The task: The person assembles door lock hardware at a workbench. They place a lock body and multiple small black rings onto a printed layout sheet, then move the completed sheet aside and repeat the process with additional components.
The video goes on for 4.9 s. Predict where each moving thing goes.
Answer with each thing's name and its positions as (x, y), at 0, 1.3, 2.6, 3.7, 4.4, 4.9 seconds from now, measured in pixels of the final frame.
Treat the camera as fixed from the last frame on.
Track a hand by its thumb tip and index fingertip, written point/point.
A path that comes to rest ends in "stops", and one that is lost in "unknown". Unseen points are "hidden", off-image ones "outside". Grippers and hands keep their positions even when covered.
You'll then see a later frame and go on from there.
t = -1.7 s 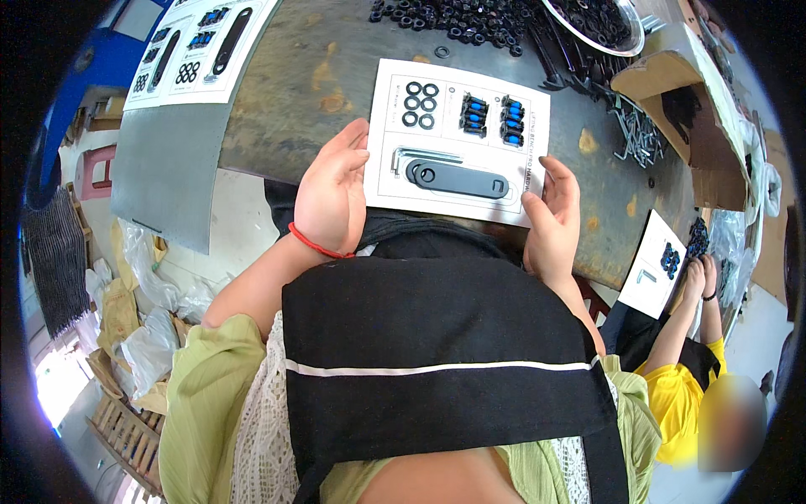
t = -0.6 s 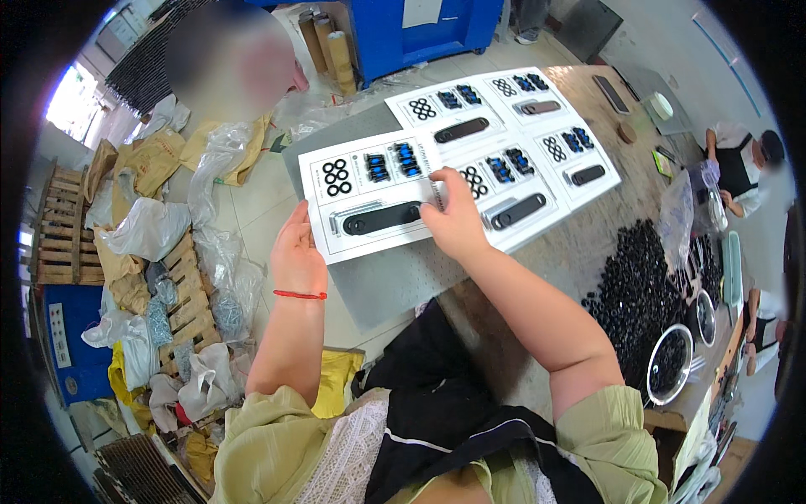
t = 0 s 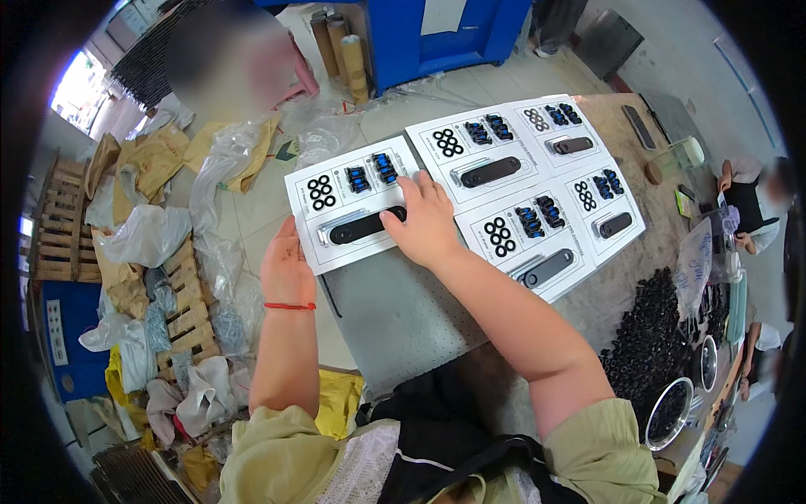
printed layout sheet with hardware: (356, 202) (362, 199) (392, 227) stops
printed layout sheet with hardware: hidden hidden outside (561, 458) (558, 445) (558, 445)
left hand: (291, 237)/(296, 217) (309, 244)/(300, 213) outside (534, 456)/(550, 418) (530, 376)/(541, 357) (538, 378)/(550, 359)
right hand: (388, 218)/(404, 182) (414, 250)/(441, 213) outside (554, 487)/(568, 480) (639, 456)/(656, 455) (647, 480)/(650, 480)

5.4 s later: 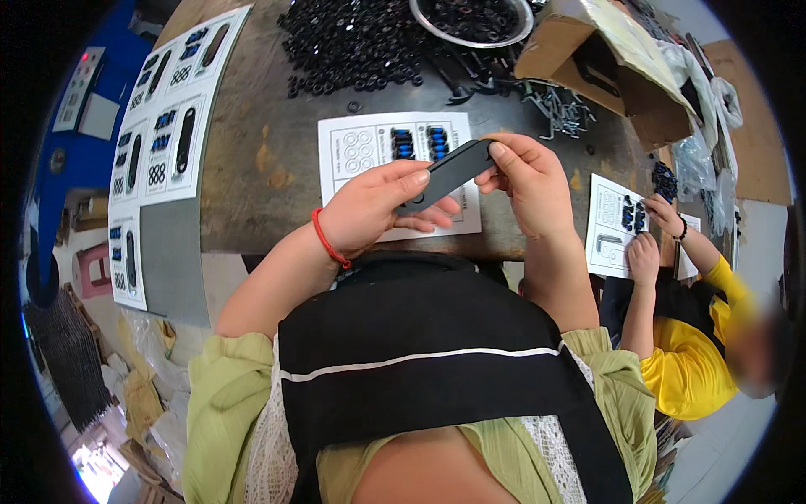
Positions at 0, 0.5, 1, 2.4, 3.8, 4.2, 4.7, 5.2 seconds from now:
pair of flat black metal plates: (446, 176) (418, 202) (417, 220) (411, 208) (403, 205) stops
small black washers: hidden hidden hidden hidden (473, 4) (366, 114) (357, 144) (360, 142)
left hand: (415, 170)/(436, 168) (374, 189)/(413, 216) (402, 232)/(423, 221) (326, 200)/(307, 175) (320, 195)/(311, 184) (323, 171)/(317, 155) (351, 141)/(344, 138) (343, 136)/(341, 135)
right hand: (501, 145)/(485, 138) (476, 157)/(463, 153) (458, 197)/(450, 196) (438, 221)/(434, 192) (471, 6)/(469, 2) (371, 114)/(365, 103) (466, 12)/(468, 6) (467, 2)/outside

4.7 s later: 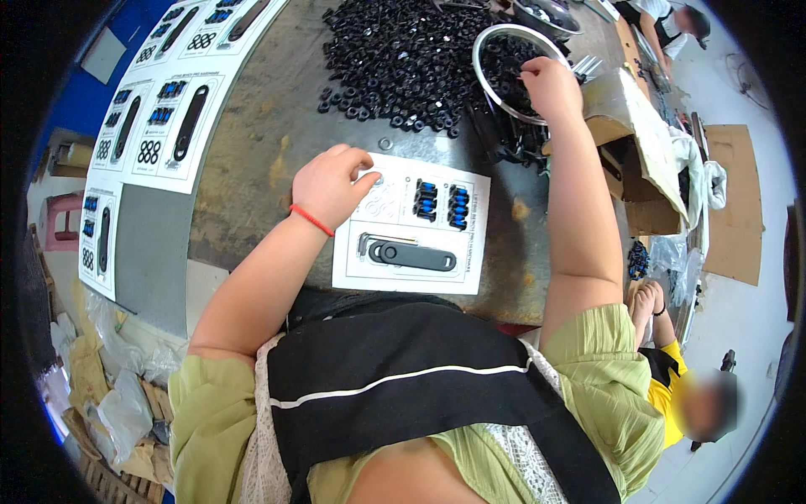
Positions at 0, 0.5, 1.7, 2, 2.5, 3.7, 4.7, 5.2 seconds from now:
small black washers: hidden (521, 61) (390, 198) (389, 193) (381, 196) stops
small black washer: hidden hidden hidden hidden hidden (536, 84) (391, 215) (379, 211)
left hand: (371, 176)/(363, 169) (366, 170)/(362, 166) (364, 203)/(361, 188) (373, 190)/(373, 180) (359, 196)/(354, 183) (375, 199)/(358, 191) (360, 211)/(360, 200) (364, 205)/(364, 197)
right hand: (516, 72)/(519, 66) (518, 60)/(521, 56) (396, 202)/(393, 193) (398, 193)/(397, 186) (419, 165)/(421, 154) (537, 82)/(544, 79) (396, 212)/(399, 206) (387, 205)/(390, 201)

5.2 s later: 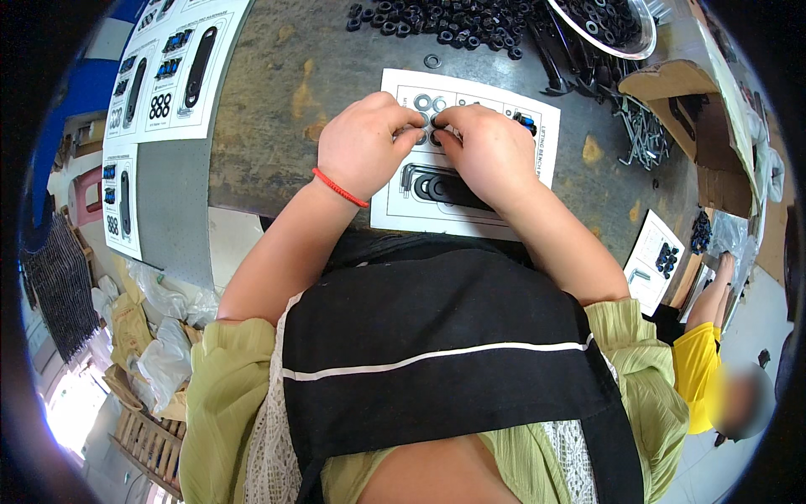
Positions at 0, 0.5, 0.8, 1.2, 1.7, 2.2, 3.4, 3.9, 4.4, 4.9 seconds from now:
printed layout sheet with hardware: (463, 157) (463, 155) (463, 155) (461, 164) (439, 182) (245, 260) (220, 228) (219, 230) (178, 221) (178, 221)
left hand: (415, 132)/(414, 123) (399, 197)/(373, 127) (390, 201)/(375, 143) (356, 213)/(383, 153) (350, 293)/(329, 211) (260, 330)/(228, 289) (257, 276)/(259, 267) (257, 273)/(259, 270) (214, 298)/(213, 298) (520, 234)/(565, 193)
right hand: (443, 133)/(447, 129) (539, 159)/(549, 134) (520, 224)/(546, 181) (538, 211)/(556, 169) (534, 148)/(532, 97) (329, 154)/(299, 121) (342, 188)/(308, 137) (341, 189)/(306, 133) (304, 199)/(274, 151) (630, 199)/(658, 188)

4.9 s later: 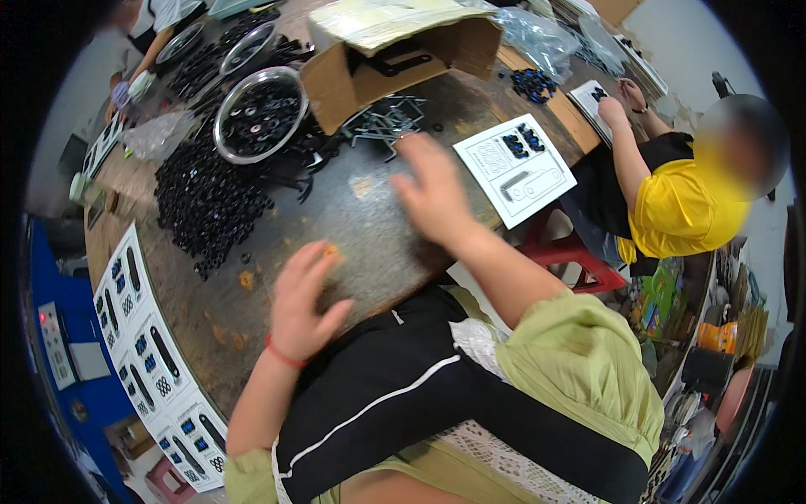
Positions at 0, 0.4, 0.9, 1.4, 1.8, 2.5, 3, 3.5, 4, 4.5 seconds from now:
printed layout sheet with hardware: (514, 169) (502, 169) (438, 202) (331, 264) (305, 280) stops
flat black metal plate: hidden hidden hidden hidden hidden hidden hidden (340, 190) (282, 315) (305, 329)
flat black metal plate: hidden hidden hidden hidden hidden hidden hidden (352, 129) (300, 246) (303, 281)
left hand: (344, 301)/(332, 254) (488, 272)/(495, 220) (411, 291)/(412, 261) (307, 342)/(302, 327) (246, 353)/(243, 345) (230, 337)/(226, 336) (231, 329)/(227, 330) (278, 305)/(269, 288) (266, 314)/(280, 295) (314, 330)/(315, 307)
right hand: (394, 182)/(401, 146) (549, 162)/(554, 155) (496, 191)/(501, 176) (393, 247)/(391, 223) (362, 182)/(365, 171) (405, 61)/(393, 44) (427, 77)/(422, 71) (357, 163)/(352, 160) (314, 268)/(314, 260) (288, 256)/(294, 259)

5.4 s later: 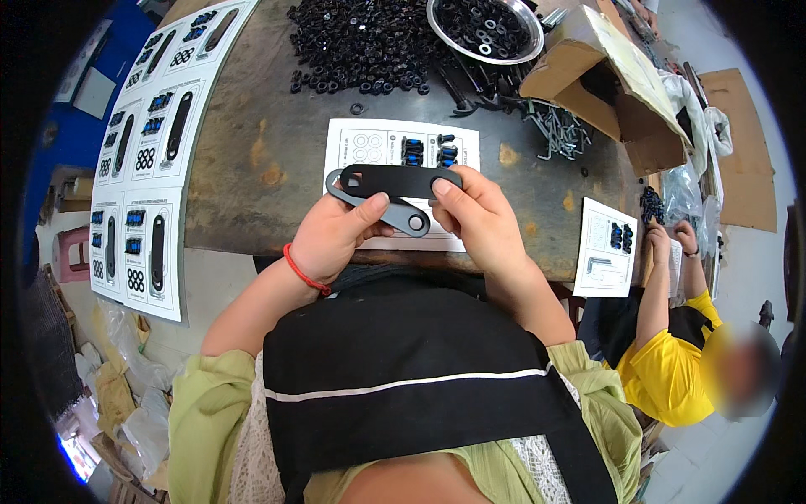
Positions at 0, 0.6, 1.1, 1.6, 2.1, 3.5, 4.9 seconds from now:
flat black metal plate: (378, 204) (375, 204) (365, 201) (365, 189) (413, 177) (397, 215) (390, 215)
flat black metal plate: (401, 181) (383, 184) (358, 191) (366, 195) (415, 172) (402, 213) (393, 214)
left hand: (381, 193)/(394, 182) (369, 184)/(389, 174) (361, 193)/(383, 173) (364, 195)/(380, 172) (401, 206)/(402, 167) (361, 229)/(351, 222) (345, 228)/(332, 213)
right hand: (437, 184)/(432, 198) (432, 199)/(416, 183) (415, 233)/(411, 183) (408, 220)/(405, 183) (401, 178)/(398, 163) (435, 227)/(428, 204) (424, 229)/(420, 205)

